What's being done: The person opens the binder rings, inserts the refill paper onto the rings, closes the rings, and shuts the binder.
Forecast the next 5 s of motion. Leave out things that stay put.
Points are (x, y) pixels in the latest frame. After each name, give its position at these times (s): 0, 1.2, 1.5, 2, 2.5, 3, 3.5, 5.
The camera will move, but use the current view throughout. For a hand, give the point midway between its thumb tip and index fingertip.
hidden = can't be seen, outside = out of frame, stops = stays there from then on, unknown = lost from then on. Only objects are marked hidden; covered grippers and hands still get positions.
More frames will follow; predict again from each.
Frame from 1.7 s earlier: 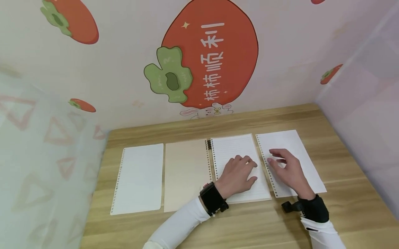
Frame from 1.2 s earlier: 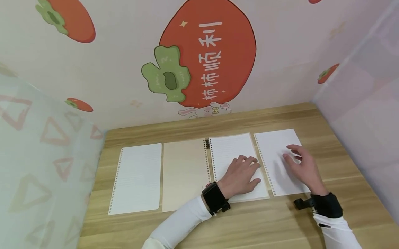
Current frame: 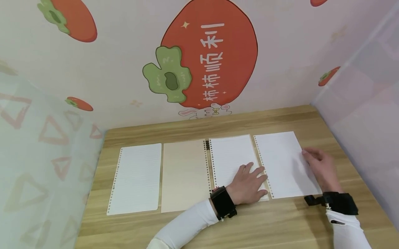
white punched refill sheet: (287, 164) (287, 164) (288, 163) (288, 164) (289, 163) (291, 162) (290, 162) (265, 162)
right hand: (302, 151) (308, 148) (308, 148) (303, 156) (303, 160) (303, 159) unknown

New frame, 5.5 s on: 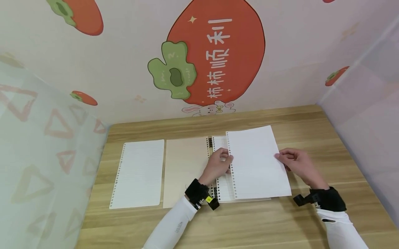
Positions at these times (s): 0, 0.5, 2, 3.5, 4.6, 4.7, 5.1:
white punched refill sheet: (256, 163) (249, 162) (240, 163) stops
left hand: (229, 155) (220, 154) (212, 154) (218, 150) stops
right hand: (275, 156) (266, 156) (256, 158) (256, 159) (252, 170) (252, 171) (252, 173)

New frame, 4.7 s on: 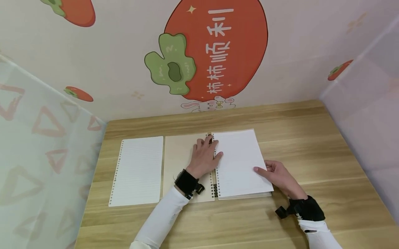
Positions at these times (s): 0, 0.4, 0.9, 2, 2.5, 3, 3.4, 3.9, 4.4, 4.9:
left hand: (217, 148) (218, 149) (219, 174) (219, 204) (219, 206) (220, 208) (219, 208) (218, 206) (201, 188) (168, 170)
right hand: (253, 168) (253, 171) (253, 171) (253, 172) (256, 174) (259, 177) (261, 180) (262, 181) (251, 174) (221, 167)

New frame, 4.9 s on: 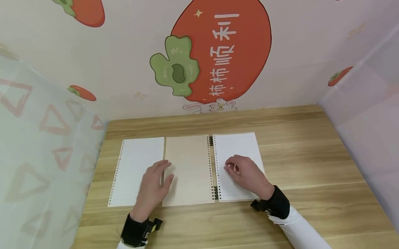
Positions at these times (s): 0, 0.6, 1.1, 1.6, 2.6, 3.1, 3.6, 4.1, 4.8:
left hand: (169, 171) (140, 166) (127, 163) (120, 164) (115, 158) (113, 160) (113, 162) (112, 164) (119, 164)
right hand: (222, 169) (182, 182) (162, 194) (154, 207) (156, 207) (155, 206) (152, 202) (155, 164) (156, 166)

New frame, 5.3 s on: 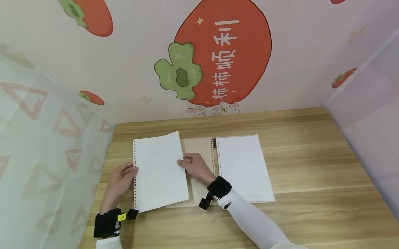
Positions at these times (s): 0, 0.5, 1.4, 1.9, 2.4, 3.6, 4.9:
white punched refill sheet: (160, 172) (177, 169) (206, 169) (219, 169) (232, 168) (244, 167) (243, 167)
left hand: (133, 166) (149, 165) (166, 165) (182, 163) (202, 159) (220, 159) (220, 160)
right hand: (175, 164) (194, 162) (222, 162) (236, 162) (247, 161) (259, 160) (258, 161)

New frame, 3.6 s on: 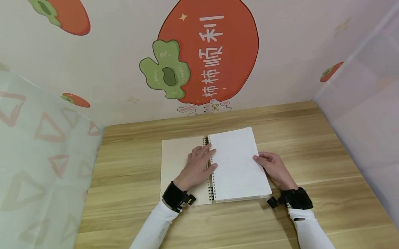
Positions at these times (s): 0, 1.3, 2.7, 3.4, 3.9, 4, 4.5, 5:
left hand: (213, 158) (213, 159) (212, 179) (217, 192) stops
right hand: (251, 157) (251, 158) (251, 177) (251, 180) (253, 181) (253, 182) (254, 183) (258, 186)

